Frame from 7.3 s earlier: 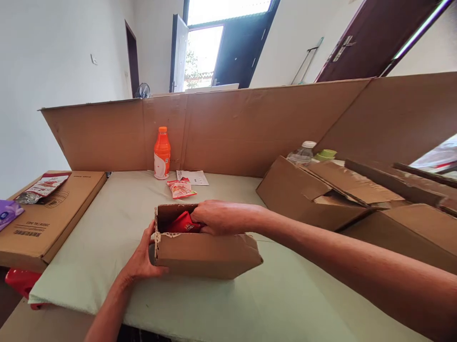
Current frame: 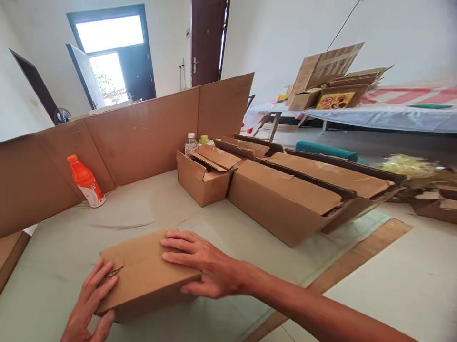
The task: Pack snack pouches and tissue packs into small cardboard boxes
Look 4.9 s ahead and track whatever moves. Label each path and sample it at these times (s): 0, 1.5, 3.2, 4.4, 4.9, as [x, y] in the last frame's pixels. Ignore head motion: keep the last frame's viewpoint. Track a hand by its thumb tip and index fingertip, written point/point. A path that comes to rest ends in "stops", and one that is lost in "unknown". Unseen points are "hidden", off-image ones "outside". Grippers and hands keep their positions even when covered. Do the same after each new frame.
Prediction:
small cardboard box: [146, 276] [254, 220] [254, 220] [251, 218] [254, 226]
large red snack pouch: [150, 281] [150, 281] [150, 281] [150, 281] [232, 192]
white and brown snack pouch: hidden hidden hidden [233, 191] [239, 178]
left hand: [114, 301]/[124, 274] [272, 340]/[276, 322] [248, 254]/[234, 215] [227, 223]/[241, 223] [233, 221]/[241, 224]
right hand: [184, 292]/[163, 259] [270, 230]/[296, 199] [291, 225]/[281, 210] [242, 211]/[232, 202] [251, 197]/[243, 198]

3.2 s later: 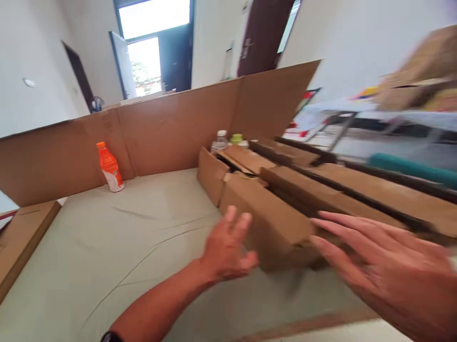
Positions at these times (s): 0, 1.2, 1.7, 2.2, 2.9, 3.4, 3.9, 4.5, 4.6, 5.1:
small cardboard box: [268, 223] [272, 223] [274, 232] [270, 220] stops
large red snack pouch: hidden [250, 197] [256, 194] [200, 184] [124, 185] stops
white and brown snack pouch: hidden [260, 196] [271, 182] [236, 189] [140, 179] stops
bunch of red and silver snack pouches: hidden hidden hidden hidden hidden [215, 157] [213, 159] [212, 161] [212, 160] [218, 127]
left hand: [259, 258]/[252, 218] [242, 223]/[258, 226] [249, 223]/[258, 228] [194, 247]/[194, 223] [147, 235]/[149, 225] [213, 175]/[216, 169] [214, 180]/[213, 175] [214, 182]/[213, 176] [215, 182]/[213, 176] [208, 186]/[215, 174]
right hand: [316, 237]/[309, 221] [264, 216]/[255, 205] [278, 202]/[269, 203] [201, 177]/[207, 177] [197, 150]/[200, 149] [218, 166]/[218, 168] unknown

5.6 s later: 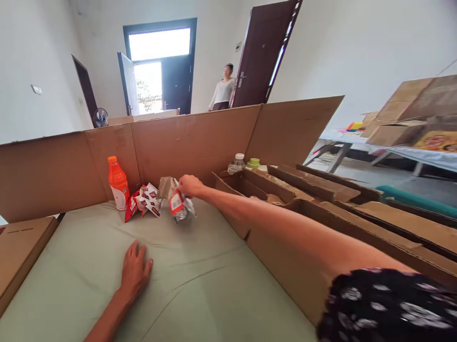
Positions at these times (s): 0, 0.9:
bunch of red and silver snack pouches: [177, 200] [204, 193]
long cardboard box: [407, 226] outside
left hand: [147, 259]/[145, 246] [274, 248]/[299, 221]
right hand: [171, 187]/[176, 187] outside/[456, 246]

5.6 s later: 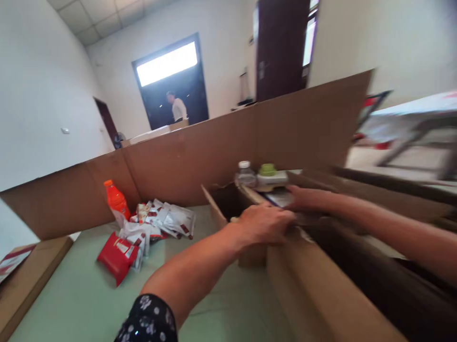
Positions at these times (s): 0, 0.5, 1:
left hand: [276, 234]/[282, 228] [274, 236]/[287, 242] [271, 231]/[279, 225]

